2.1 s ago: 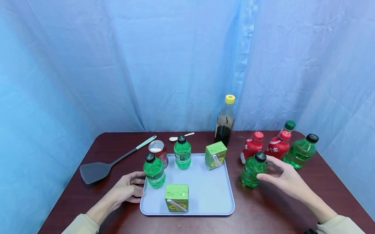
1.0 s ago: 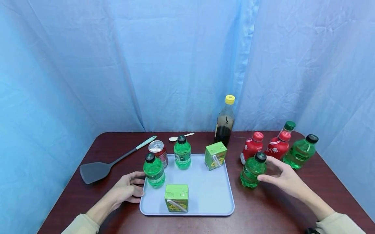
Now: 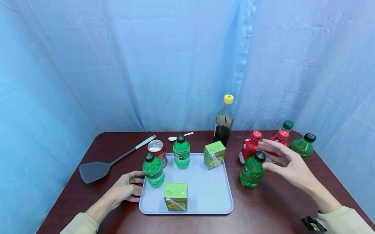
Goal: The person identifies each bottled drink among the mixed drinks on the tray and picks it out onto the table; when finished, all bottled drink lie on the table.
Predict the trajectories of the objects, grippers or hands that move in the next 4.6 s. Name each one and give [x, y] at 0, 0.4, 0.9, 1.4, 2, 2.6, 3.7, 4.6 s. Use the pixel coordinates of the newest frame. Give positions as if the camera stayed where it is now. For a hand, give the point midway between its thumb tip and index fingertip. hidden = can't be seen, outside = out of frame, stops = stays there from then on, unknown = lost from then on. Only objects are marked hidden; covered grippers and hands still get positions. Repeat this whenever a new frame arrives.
right hand: [265, 153] [257, 143] [229, 142] [199, 145] [182, 143] [181, 144] [182, 146] [182, 148]

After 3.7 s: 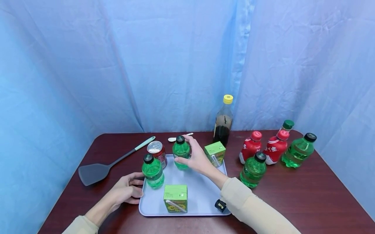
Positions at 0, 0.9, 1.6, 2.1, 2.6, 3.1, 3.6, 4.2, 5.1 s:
small green soda bottle with black cap: [182, 153] [182, 154] [186, 156] [204, 159] [242, 165] [281, 172] [290, 167] stops
right hand: [181, 147] [181, 149] [185, 151] [205, 153] [243, 158] [282, 165] [293, 160] stops

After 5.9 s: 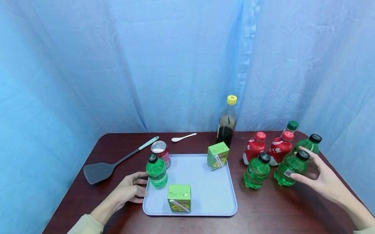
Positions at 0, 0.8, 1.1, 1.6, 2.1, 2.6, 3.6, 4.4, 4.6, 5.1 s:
right hand: [298, 159] [291, 143] [260, 141] [209, 145] [172, 159] [162, 164] [158, 166] [159, 166] [159, 166] [163, 165]

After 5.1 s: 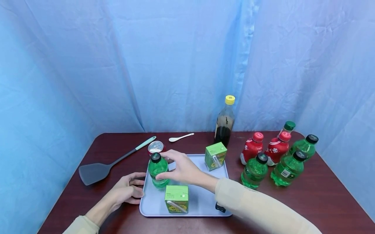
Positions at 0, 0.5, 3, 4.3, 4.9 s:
small green soda bottle with black cap: [159, 171] [178, 155] [331, 162] [316, 173] [315, 173]
right hand: [160, 165] [179, 150] [340, 148] [320, 164] [319, 168]

